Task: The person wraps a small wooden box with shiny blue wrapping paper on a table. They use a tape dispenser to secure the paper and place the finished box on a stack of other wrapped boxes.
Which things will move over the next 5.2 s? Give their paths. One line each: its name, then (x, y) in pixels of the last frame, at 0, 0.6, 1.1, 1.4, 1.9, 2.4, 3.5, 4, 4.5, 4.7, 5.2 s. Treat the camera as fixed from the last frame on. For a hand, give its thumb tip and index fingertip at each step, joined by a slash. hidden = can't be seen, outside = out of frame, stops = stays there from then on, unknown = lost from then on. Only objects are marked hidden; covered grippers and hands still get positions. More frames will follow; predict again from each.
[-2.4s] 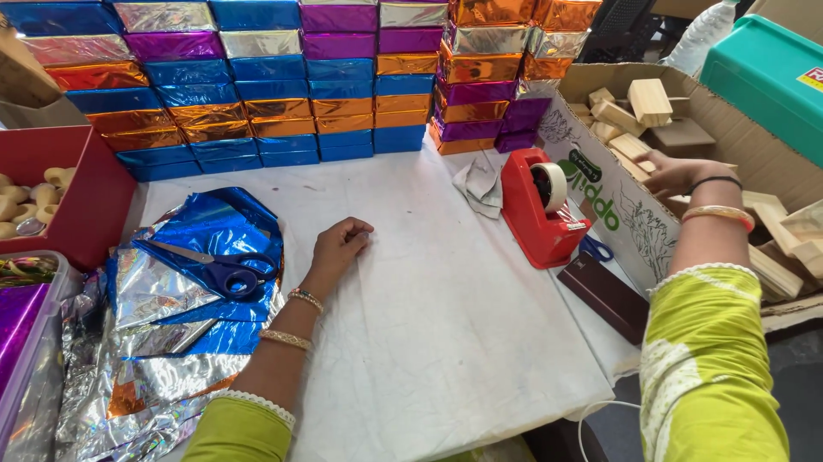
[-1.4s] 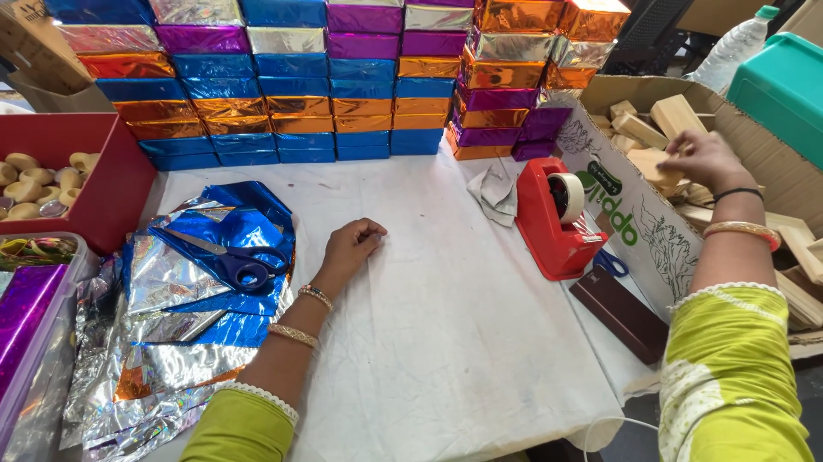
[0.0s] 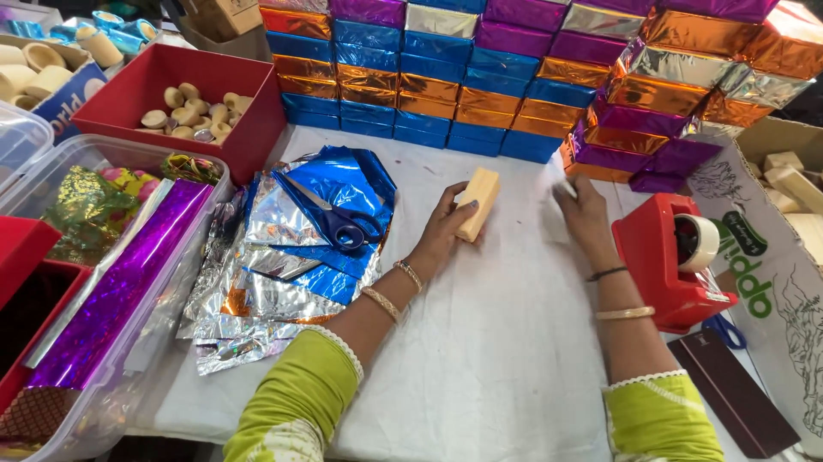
small wooden swivel-lid box: (477, 204) (518, 231) (511, 214) (474, 194) (504, 206) (510, 221) (479, 230) (461, 224) (444, 217) (438, 222) (437, 232)
white wiping cloth: (563, 205) (548, 185) (538, 200) (478, 247) (501, 253) (504, 266) (513, 242) (518, 201) (469, 224) (464, 232) (472, 239)
left hand: (474, 205)/(472, 185) (514, 232)/(518, 210) (521, 230)/(502, 212) (480, 195)/(462, 184) (515, 224)/(486, 170) (519, 241)/(513, 194) (486, 232)/(485, 193) (471, 227)/(448, 190) (454, 211)/(432, 180) (451, 214)/(436, 187) (446, 241)/(439, 200)
right hand: (556, 190)/(564, 188) (544, 186)/(529, 188) (561, 186)/(537, 180) (493, 221)/(483, 207) (515, 218)/(483, 205) (519, 219)/(496, 202) (513, 194)/(474, 208) (503, 193)/(525, 179) (468, 230)/(475, 213) (459, 255)/(456, 227) (477, 259)/(461, 241)

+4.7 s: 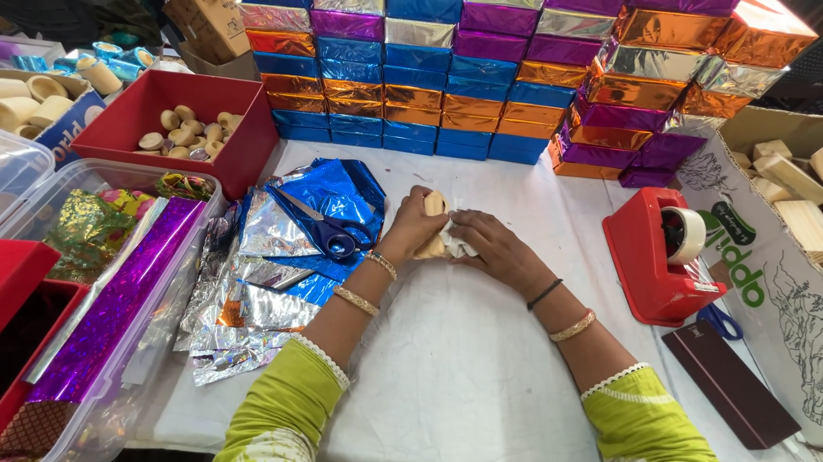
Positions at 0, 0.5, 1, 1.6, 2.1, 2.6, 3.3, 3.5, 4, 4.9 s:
small wooden swivel-lid box: (435, 227) (433, 237) (456, 236) (445, 233) (447, 236) (447, 236) (447, 236) (447, 236) (447, 236) (460, 238)
white wiping cloth: (457, 236) (467, 242) (480, 214) (481, 254) (515, 225) (512, 232) (508, 232) (509, 231) (508, 230) (511, 219)
left hand: (448, 218)/(432, 193) (444, 246)/(434, 206) (444, 255)/(446, 221) (448, 253)/(445, 223) (389, 158)/(390, 155) (218, 126)/(200, 131) (222, 140)/(188, 137) (221, 138)/(186, 134) (241, 85)/(225, 76) (471, 243)/(478, 230)
right hand: (455, 259)/(450, 231) (475, 262)/(457, 245) (489, 223)/(476, 206) (479, 270)/(478, 247) (506, 210)/(510, 206) (500, 204)/(506, 214) (496, 205)/(507, 215) (496, 205)/(505, 213) (493, 204)/(504, 206) (501, 192)/(502, 203)

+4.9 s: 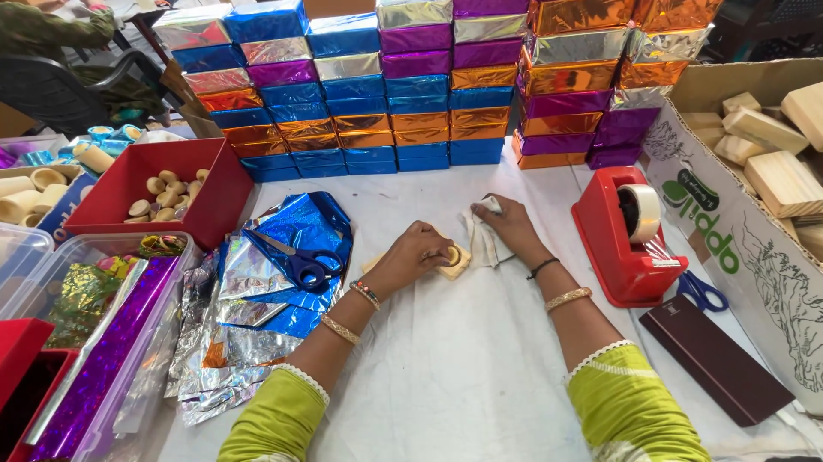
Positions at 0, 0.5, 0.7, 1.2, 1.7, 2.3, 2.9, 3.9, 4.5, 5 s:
small wooden swivel-lid box: (437, 261) (438, 257) (433, 254) (428, 245) (435, 242) (440, 248) (431, 250) (431, 251) (441, 249) (441, 249)
white wiping cloth: (484, 234) (485, 240) (487, 239) (497, 226) (497, 226) (524, 201) (563, 218) stops
small round wooden insert: (449, 255) (455, 259) (455, 259) (432, 254) hidden hidden hidden hidden hidden hidden
blue foil sheet with silver back: (301, 232) (301, 232) (301, 232) (301, 232) (301, 232) (301, 232) (296, 251) (296, 248) (299, 264) (283, 270)
large dark blue scissors: (300, 262) (300, 262) (300, 262) (300, 262) (300, 262) (300, 262) (300, 262) (300, 262) (306, 276) (311, 287)
left hand: (447, 264)/(452, 249) (436, 269)/(436, 235) (407, 296)/(409, 242) (422, 245)/(405, 232) (430, 265)/(428, 228) (445, 270)/(425, 230) (307, 236)/(326, 222) (296, 228)/(293, 226) (322, 262)/(305, 246) (315, 304)/(310, 269)
right hand: (472, 207)/(478, 216) (479, 219)/(490, 195) (472, 209)/(475, 205) (443, 274)/(448, 249) (451, 275)/(441, 216) (543, 193)/(537, 190) (445, 237)/(443, 230) (443, 235)/(443, 231) (348, 243)/(351, 239) (336, 255)/(330, 239)

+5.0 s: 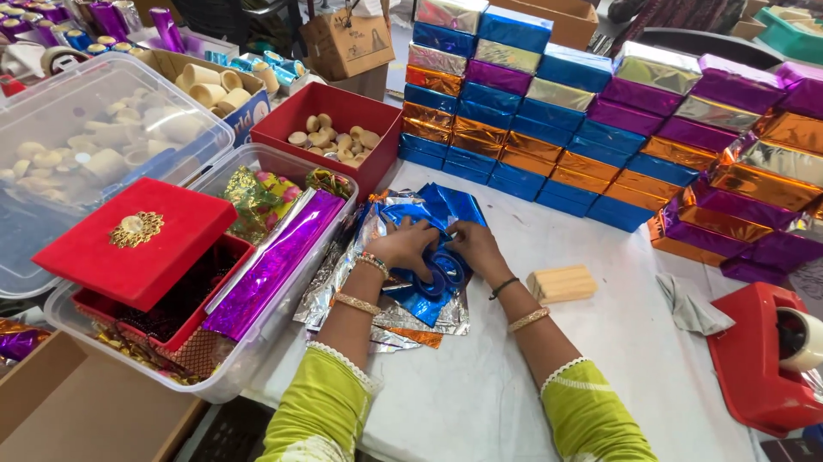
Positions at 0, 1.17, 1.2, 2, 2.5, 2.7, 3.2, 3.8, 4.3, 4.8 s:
small wooden swivel-lid box: (562, 284) (562, 284) (562, 284) hidden hidden hidden hidden hidden hidden (624, 280)
blue foil sheet with silver back: (424, 244) (617, 234) (608, 241) (533, 315) (555, 307) (595, 304) (597, 300) (596, 301) (600, 302) (557, 275)
large dark blue scissors: (437, 269) (418, 253) (424, 250) (419, 241) stops
left hand: (425, 285)/(429, 251) (409, 243)/(440, 234) (414, 240)/(443, 230) (539, 292)/(548, 263) (532, 274)/(526, 246) (531, 283)/(524, 246) (532, 302)/(569, 286) (552, 317)/(574, 270) (579, 336)/(602, 285) (549, 309)/(559, 300)
right hand: (448, 247)/(448, 230) (665, 239)/(677, 221) (652, 250)/(661, 231) (597, 309)/(587, 282) (601, 300)/(603, 251) (642, 292)/(644, 259) (620, 299)/(620, 259) (617, 290)/(611, 271) (613, 294)/(607, 273) (619, 303)/(624, 255)

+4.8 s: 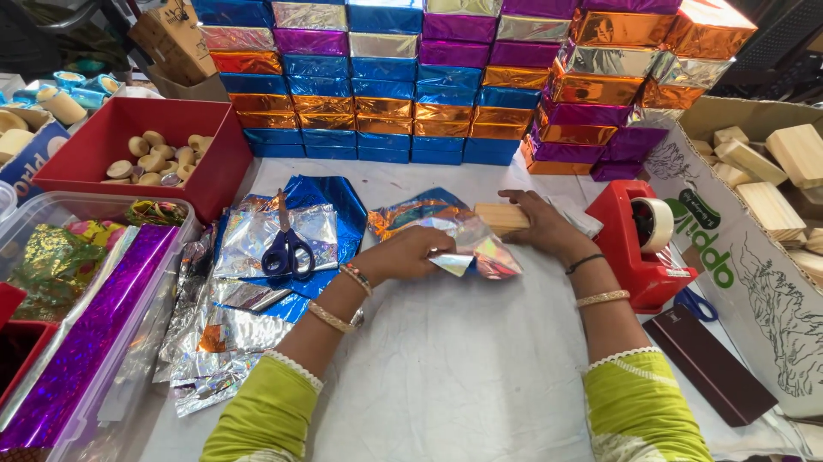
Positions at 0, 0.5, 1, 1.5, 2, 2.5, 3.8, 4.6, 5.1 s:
small wooden swivel-lid box: (502, 218) (513, 219) (524, 221) (524, 221) (513, 221) (504, 221) (512, 216) stops
blue foil sheet with silver back: (441, 234) (444, 252) (441, 228) (445, 236) (438, 239) (436, 239) (437, 225) stops
purple foil-wrapped box: (534, 5) (534, 5) (534, 5) (534, 5) (534, 5) (534, 5) outside outside outside
left hand: (440, 270)/(447, 258) (438, 203)/(444, 171) (407, 193)/(410, 173) (418, 196)/(415, 189) (454, 268)/(459, 239) (449, 275)/(474, 258) (459, 269)/(479, 251) (458, 270)/(477, 250) (466, 266)/(482, 245)
right hand: (505, 241)/(498, 194) (526, 186)/(456, 178) (466, 222)/(463, 185) (467, 223)/(476, 186) (475, 211)/(482, 183) (495, 219)/(502, 195) (532, 33)/outside outside (390, 4)/outside

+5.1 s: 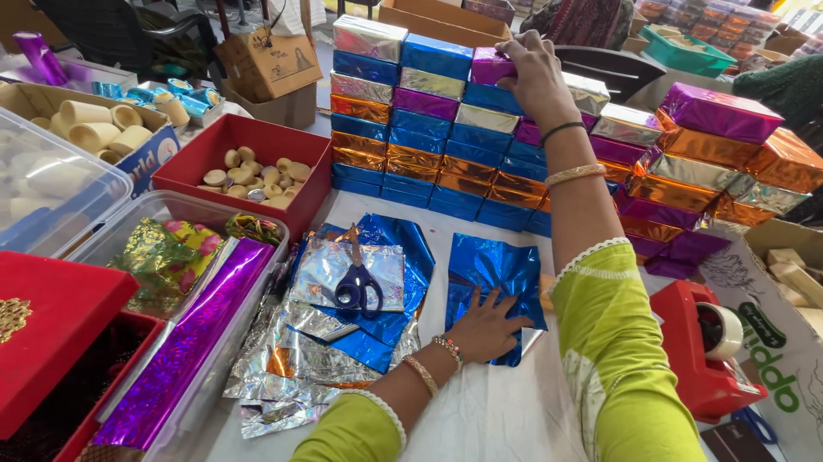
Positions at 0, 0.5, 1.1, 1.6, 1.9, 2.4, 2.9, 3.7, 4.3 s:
silver foil-wrapped box: (581, 92) (581, 92) (581, 92) (581, 92) (581, 92) (581, 92) (570, 89) (579, 68) (654, 71)
purple foil-wrapped box: (565, 121) (565, 121) (565, 121) (565, 121) (565, 121) (565, 121) (565, 121) (564, 99) (638, 104)
left hand: (513, 341)/(532, 323) (514, 340)/(532, 324) (515, 341)/(533, 323) (509, 340)/(530, 324) (510, 342)/(530, 325) (509, 336)/(519, 323) (506, 342)/(512, 328) (508, 342)/(528, 326) (508, 342)/(528, 325)
right hand: (494, 89)/(496, 46) (505, 86)/(518, 64) (582, 65)/(587, 56) (676, 104)/(688, 91) (672, 106)/(687, 86) (641, 115)/(649, 105) (553, 112)/(590, 51) (564, 110)/(596, 64) (642, 111)/(669, 56)

